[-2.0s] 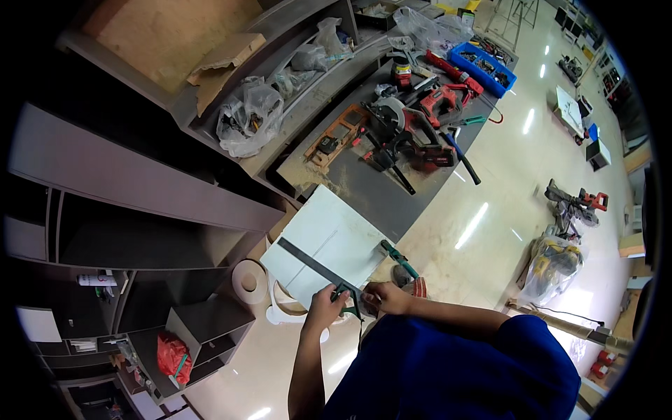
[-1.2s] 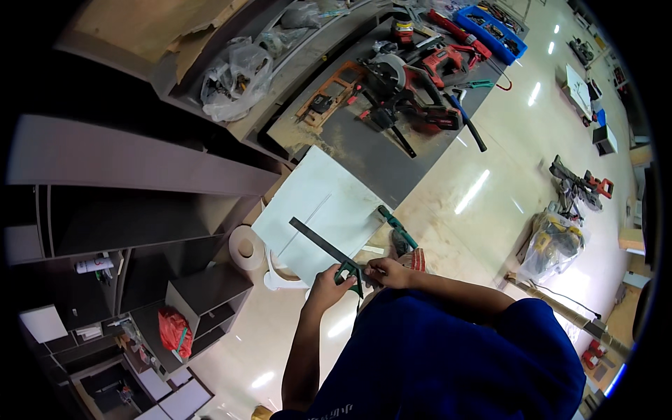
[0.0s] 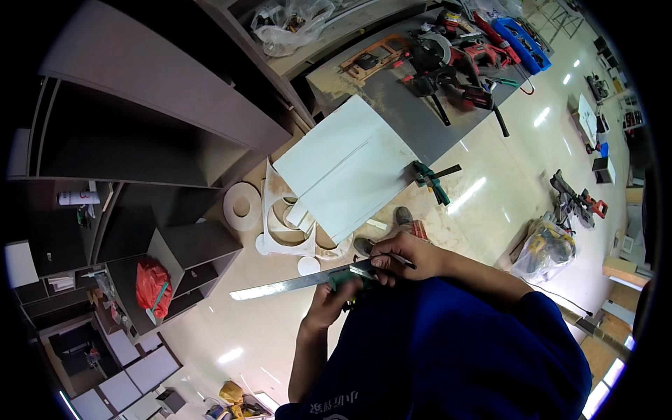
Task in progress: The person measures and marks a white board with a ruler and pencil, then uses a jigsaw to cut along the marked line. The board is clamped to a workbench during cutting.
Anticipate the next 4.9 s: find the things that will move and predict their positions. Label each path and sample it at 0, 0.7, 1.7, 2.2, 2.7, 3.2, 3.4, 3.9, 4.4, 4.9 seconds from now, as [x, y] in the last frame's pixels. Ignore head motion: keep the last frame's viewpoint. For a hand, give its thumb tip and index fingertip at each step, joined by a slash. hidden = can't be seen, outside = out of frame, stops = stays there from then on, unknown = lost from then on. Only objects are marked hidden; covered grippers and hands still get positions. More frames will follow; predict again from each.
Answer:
steel ruler: [313, 279] [297, 276] [300, 275] [288, 278] [280, 281] [286, 254] [283, 256] [282, 255] [285, 247] [352, 135]
green combination square head: [350, 281] [334, 279] [339, 284] [348, 280] [355, 282] [368, 285] [370, 284] [380, 286] [382, 288] [374, 288]
pencil: [397, 258] [375, 260] [380, 264] [374, 259] [381, 254] [324, 244] [317, 244] [312, 241] [320, 236] [429, 157]
left hand: [352, 282]/[355, 279] [339, 281]/[339, 277] [338, 280]/[341, 276] [350, 279]/[346, 270] [356, 282]/[354, 270] [369, 284]/[370, 275] [372, 286]/[373, 277] [383, 287]/[383, 281] [386, 289]/[385, 284] [376, 290]/[374, 282]
right hand: [375, 261]/[381, 272] [354, 264]/[362, 275] [361, 271]/[366, 278] [355, 267]/[348, 265] [356, 256]/[342, 261] [295, 260]/[293, 267] [289, 258]/[288, 267] [284, 256]/[284, 267] [285, 248]/[284, 259] [367, 142]/[345, 150]

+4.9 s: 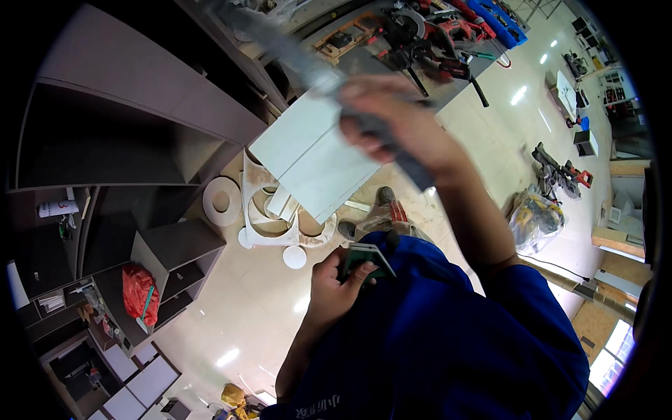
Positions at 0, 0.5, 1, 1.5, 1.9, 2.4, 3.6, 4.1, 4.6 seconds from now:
steel ruler: [331, 84] [477, 137] [491, 150] [489, 91] [351, 175] [356, 182] [367, 166] stops
green combination square head: [366, 260] [348, 147] [387, 104] [389, 91] stops
pencil: [415, 101] [496, 158] [504, 163] [511, 111] [418, 181] [400, 209] [407, 201] stops
left hand: [369, 262]/[366, 255] [346, 144]/[344, 150] [385, 102]/[383, 106] [370, 73]/[363, 73] [336, 177]/[345, 164] [335, 157]/[323, 156] [354, 151]/[335, 132] stops
right hand: [347, 87]/[324, 102] [483, 141]/[469, 143] [495, 153]/[492, 165] [501, 101]/[497, 115] [401, 184]/[386, 186] [390, 209]/[388, 217] [397, 195]/[395, 205] stops

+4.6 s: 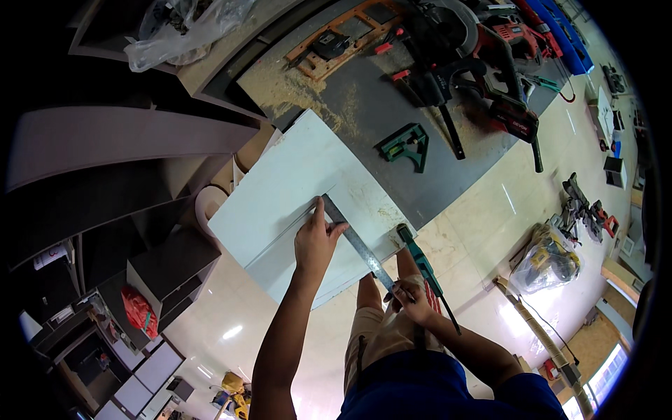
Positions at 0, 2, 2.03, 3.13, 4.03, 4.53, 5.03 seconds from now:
pencil: [405, 293] [408, 293] [408, 293] [410, 294] [408, 292] [439, 311] [508, 214]
right hand: [395, 287]/[390, 295] [396, 289]/[392, 293] [396, 289]/[391, 293] [396, 287]/[392, 296] [396, 288]/[394, 294] [436, 307]/[432, 303] [525, 206]/[495, 210]

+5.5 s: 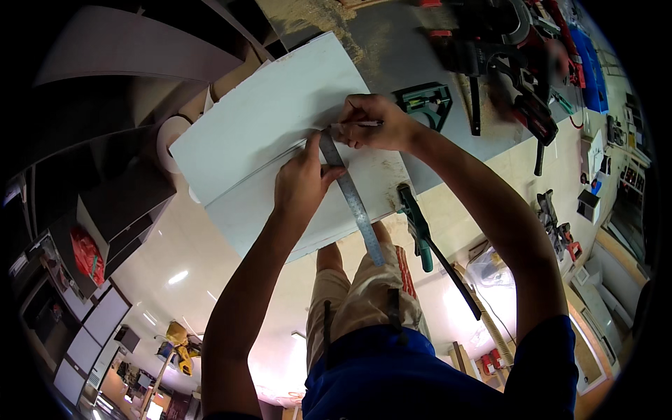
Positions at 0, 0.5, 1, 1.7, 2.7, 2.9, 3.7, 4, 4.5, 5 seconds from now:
pencil: [359, 124] [358, 124] [358, 128] [359, 131] [387, 133] [372, 134] [358, 127] stops
right hand: [342, 132]/[349, 131] [340, 132]/[349, 131] [349, 138]/[350, 134] [347, 140]/[353, 136] [363, 128]/[352, 129] [355, 137]/[348, 132] [342, 135]/[345, 136] [341, 135]/[342, 135] [347, 141]/[342, 139] [346, 135]/[341, 132]

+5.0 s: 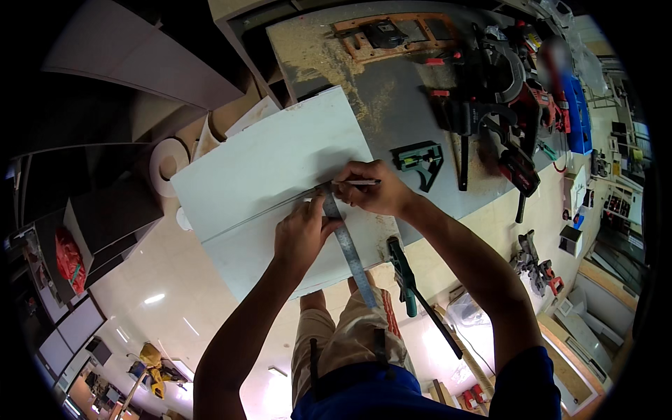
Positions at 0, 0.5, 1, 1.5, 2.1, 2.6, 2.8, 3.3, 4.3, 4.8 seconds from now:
pencil: [356, 183] [355, 182] [355, 182] [357, 187] [361, 203] [364, 215] [357, 200] [366, 220] [388, 249] [358, 195]
right hand: [345, 188]/[340, 185] [345, 188]/[339, 184] [345, 188]/[339, 185] [344, 196]/[343, 191] [353, 207]/[349, 203] [355, 219]/[354, 213] [348, 207]/[348, 201] [357, 226]/[356, 221] [392, 252]/[391, 251] [356, 202]/[357, 197]

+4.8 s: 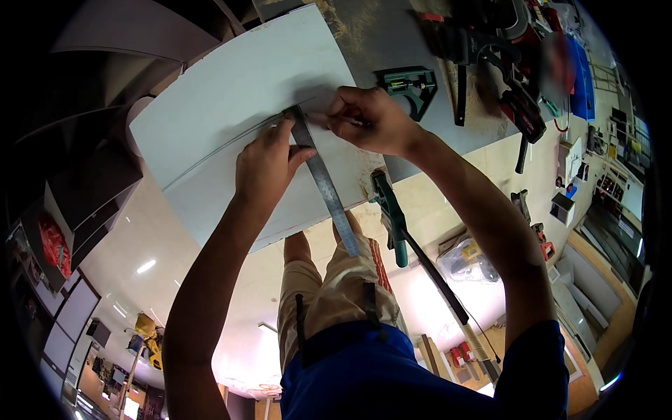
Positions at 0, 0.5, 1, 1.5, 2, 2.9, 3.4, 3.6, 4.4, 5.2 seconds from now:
pencil: [336, 120] [339, 129] [358, 159] [339, 128] [361, 193] [333, 110] [351, 156] [354, 185] [344, 139] [348, 161]
right hand: [334, 128]/[336, 123] [336, 137]/[339, 133] [365, 168]/[369, 168] [340, 135]/[331, 127] [363, 198]/[354, 194] [334, 117]/[322, 109] [354, 165]/[346, 165] [357, 186]/[350, 186] [345, 145]/[341, 144] [349, 168]/[344, 168]

